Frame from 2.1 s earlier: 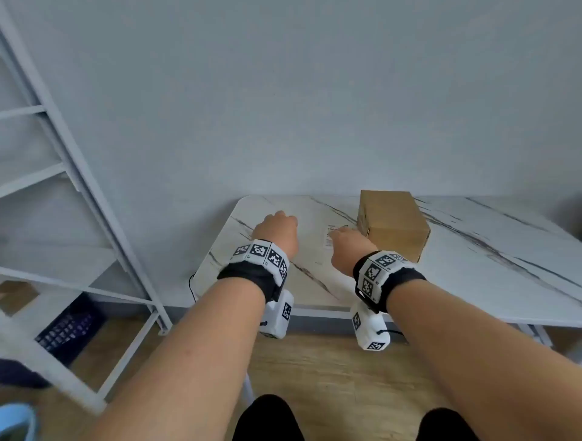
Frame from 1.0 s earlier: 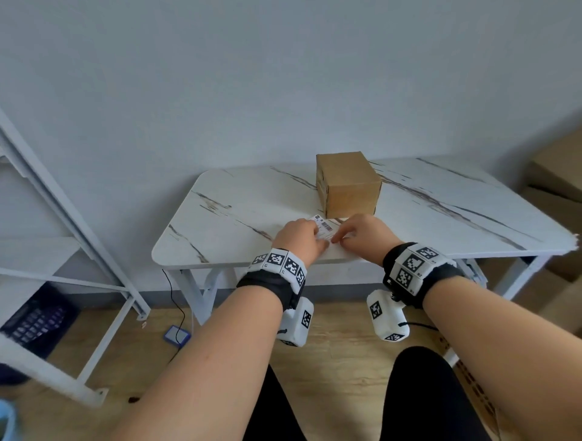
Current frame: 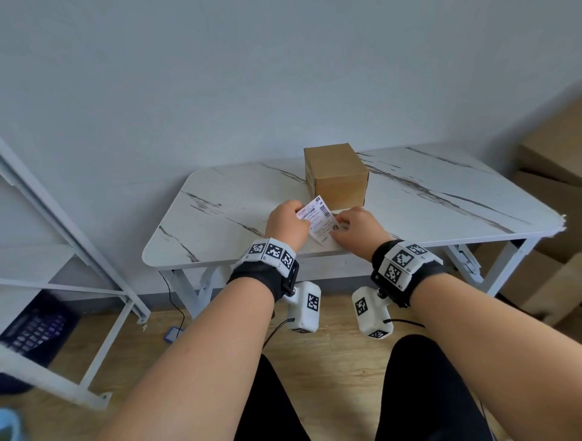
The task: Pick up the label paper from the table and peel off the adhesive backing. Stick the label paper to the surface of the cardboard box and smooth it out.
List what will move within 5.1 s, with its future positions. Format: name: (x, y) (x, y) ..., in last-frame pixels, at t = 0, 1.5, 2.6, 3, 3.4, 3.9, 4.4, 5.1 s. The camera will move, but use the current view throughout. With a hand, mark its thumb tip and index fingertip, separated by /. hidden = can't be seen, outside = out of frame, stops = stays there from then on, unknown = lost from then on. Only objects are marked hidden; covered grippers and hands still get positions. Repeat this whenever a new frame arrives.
white printed shipping label: (318, 218) (308, 210) (309, 209) (309, 209) (308, 207) (309, 195) (336, 175) (349, 151)
white backing paper: hidden hidden hidden hidden hidden (323, 212) (376, 182) (411, 178)
left hand: (301, 217)/(304, 216) (314, 226)/(317, 222) (321, 226)/(321, 224) (317, 225)/(319, 225) (312, 221)/(314, 223) (292, 208)/(293, 209) (306, 178)/(311, 178) (332, 148)/(335, 142)
right hand: (336, 227)/(334, 230) (327, 224)/(322, 222) (325, 225)/(323, 226) (324, 225)/(322, 226) (327, 224)/(322, 224) (347, 219)/(340, 218) (406, 194)/(400, 195) (434, 200)/(425, 197)

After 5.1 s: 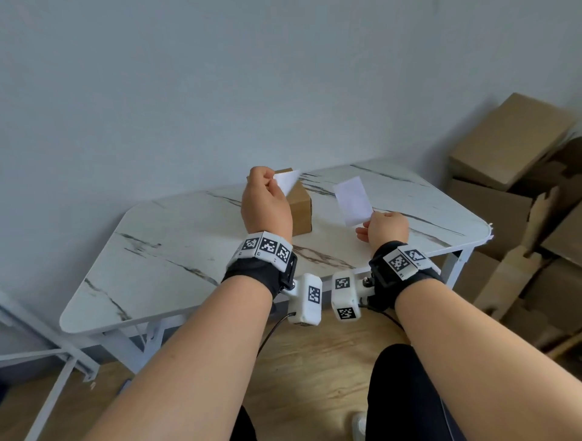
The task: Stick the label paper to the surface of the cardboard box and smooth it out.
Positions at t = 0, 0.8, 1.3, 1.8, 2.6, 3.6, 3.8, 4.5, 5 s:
white printed shipping label: (286, 181) (305, 184) (315, 173) (304, 171) (282, 186) (264, 190) (262, 194) (263, 195) (263, 200)
white backing paper: (353, 201) (333, 219) stops
small brown cardboard box: (291, 204) (291, 204) (291, 204) (279, 205) (271, 226) stops
left hand: (267, 181)/(271, 174) (289, 179)/(294, 177) (298, 188)/(304, 187) (247, 199)/(250, 190) (245, 198)/(250, 199) (257, 202)/(239, 209) (258, 206)/(241, 215) (260, 204)/(257, 211) (259, 205)/(243, 202)
right hand: (377, 221)/(368, 218) (331, 187)/(328, 202) (318, 188)/(316, 193) (303, 190)/(303, 187) (297, 200)/(293, 198) (275, 201)/(285, 181) (279, 200)/(286, 181) (280, 205)/(283, 185) (282, 207)/(285, 181)

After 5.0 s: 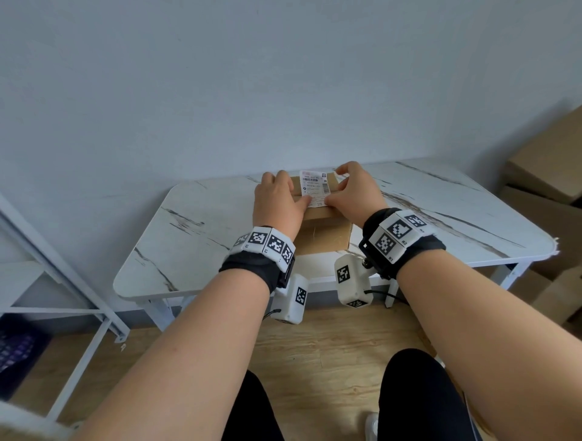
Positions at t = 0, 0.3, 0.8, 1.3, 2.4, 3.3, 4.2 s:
left hand: (308, 193)/(292, 189) (308, 193)/(313, 194) (305, 193)/(310, 184) (306, 194)/(307, 182) (306, 189)/(301, 191) (307, 195)/(308, 185) (307, 188)/(303, 180)
right hand: (331, 197)/(336, 172) (329, 199)/(320, 195) (332, 190)/(319, 185) (327, 185)/(312, 177) (328, 196)/(324, 196) (335, 194)/(319, 188) (328, 188)/(322, 176)

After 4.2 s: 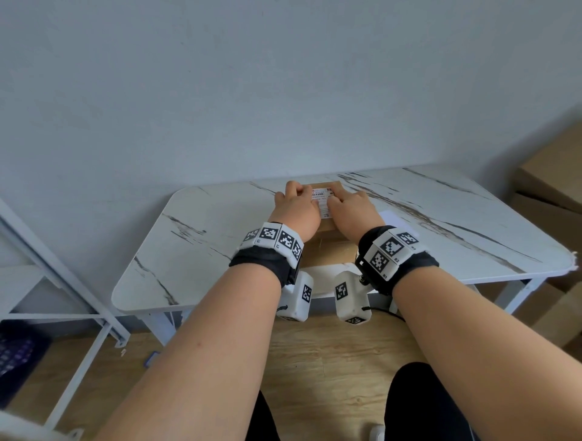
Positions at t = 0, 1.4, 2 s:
left hand: (313, 197)/(308, 188) (308, 200)/(307, 192) (300, 208)/(296, 192)
right hand: (335, 198)/(328, 184) (338, 199)/(327, 188) (342, 195)/(342, 187)

